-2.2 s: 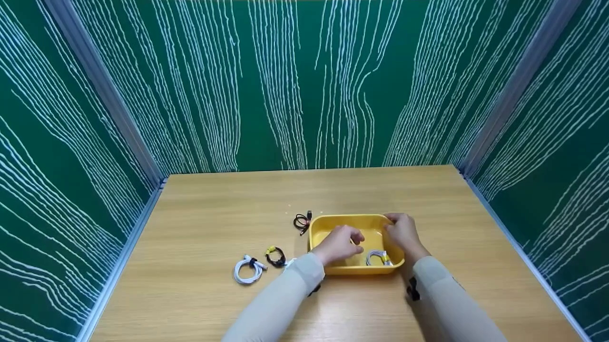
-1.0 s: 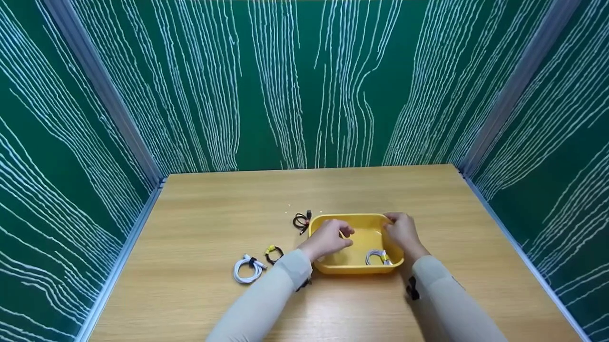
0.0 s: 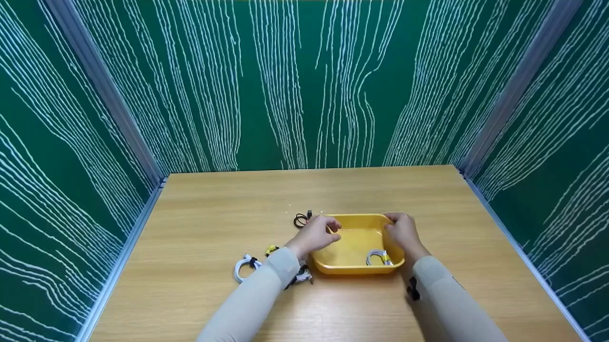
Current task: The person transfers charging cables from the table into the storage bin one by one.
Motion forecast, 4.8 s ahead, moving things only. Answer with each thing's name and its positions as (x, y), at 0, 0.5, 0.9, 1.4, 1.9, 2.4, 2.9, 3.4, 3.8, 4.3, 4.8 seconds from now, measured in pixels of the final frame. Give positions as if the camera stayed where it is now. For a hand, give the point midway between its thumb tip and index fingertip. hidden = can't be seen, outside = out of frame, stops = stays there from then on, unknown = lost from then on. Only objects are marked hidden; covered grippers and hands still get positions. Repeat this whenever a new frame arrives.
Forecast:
left hand: (353, 232) (346, 229) (342, 226) (337, 223) (332, 217) (326, 213) (320, 212) (315, 216) (316, 220) (317, 224) (317, 230)

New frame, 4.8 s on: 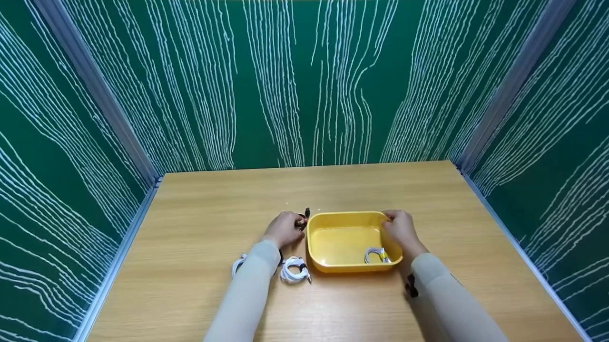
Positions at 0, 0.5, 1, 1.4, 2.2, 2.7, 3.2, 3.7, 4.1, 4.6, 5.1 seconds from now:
coiled black cable with red tie: (301, 221) (301, 221) (300, 221) (297, 223) (286, 220) (285, 219) (286, 219) (288, 218) (290, 217) (295, 214) (301, 213)
left hand: (315, 229) (315, 229) (311, 231) (305, 230) (300, 226) (299, 224) (300, 224) (302, 222) (303, 222) (308, 220) (314, 218)

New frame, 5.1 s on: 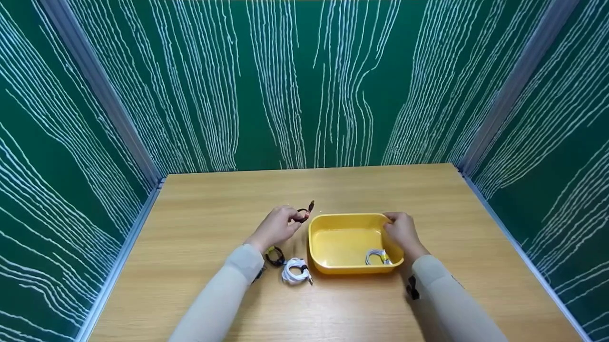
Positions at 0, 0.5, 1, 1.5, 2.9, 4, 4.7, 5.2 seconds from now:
coiled black cable with red tie: (303, 215) (310, 215) (317, 217) (323, 219) (335, 227) (344, 229) (348, 233) (351, 235)
left hand: (315, 220) (322, 219) (329, 221) (335, 224) (344, 232) (350, 234) (353, 237) (355, 239)

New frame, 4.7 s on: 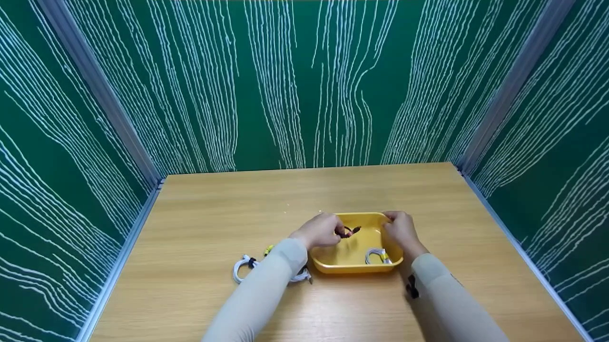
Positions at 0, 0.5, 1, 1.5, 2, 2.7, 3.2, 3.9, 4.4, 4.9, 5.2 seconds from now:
coiled black cable with red tie: (347, 232) (350, 234) (354, 236) (357, 238) (358, 240) (360, 241) (361, 240) (365, 241) stops
left hand: (352, 236) (355, 238) (358, 239) (360, 241) (361, 243) (364, 244) (364, 242) (369, 242) (374, 239) stops

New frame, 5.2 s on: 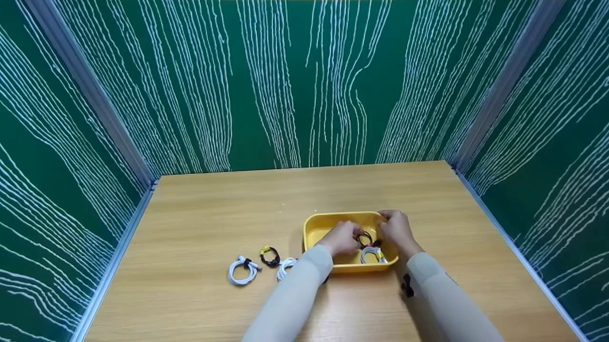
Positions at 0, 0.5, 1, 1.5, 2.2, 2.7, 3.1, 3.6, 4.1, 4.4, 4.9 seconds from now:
left hand: (372, 241) (373, 239) (373, 239) (372, 240) (365, 239) (358, 234) (355, 232) (347, 231) (339, 230) (334, 229) (322, 229)

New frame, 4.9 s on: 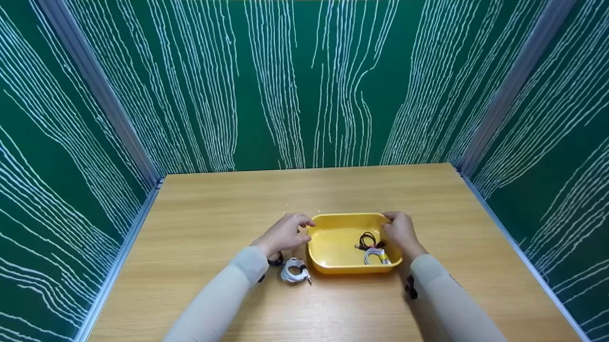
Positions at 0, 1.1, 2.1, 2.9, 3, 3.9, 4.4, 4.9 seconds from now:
coiled white cable with black strap: (294, 271) (294, 271) (293, 271) (294, 270) (294, 270) (289, 254) (291, 247) (298, 243)
left hand: (325, 230) (312, 241) (312, 261) (314, 265) (313, 265) (306, 249) (308, 240) (317, 235)

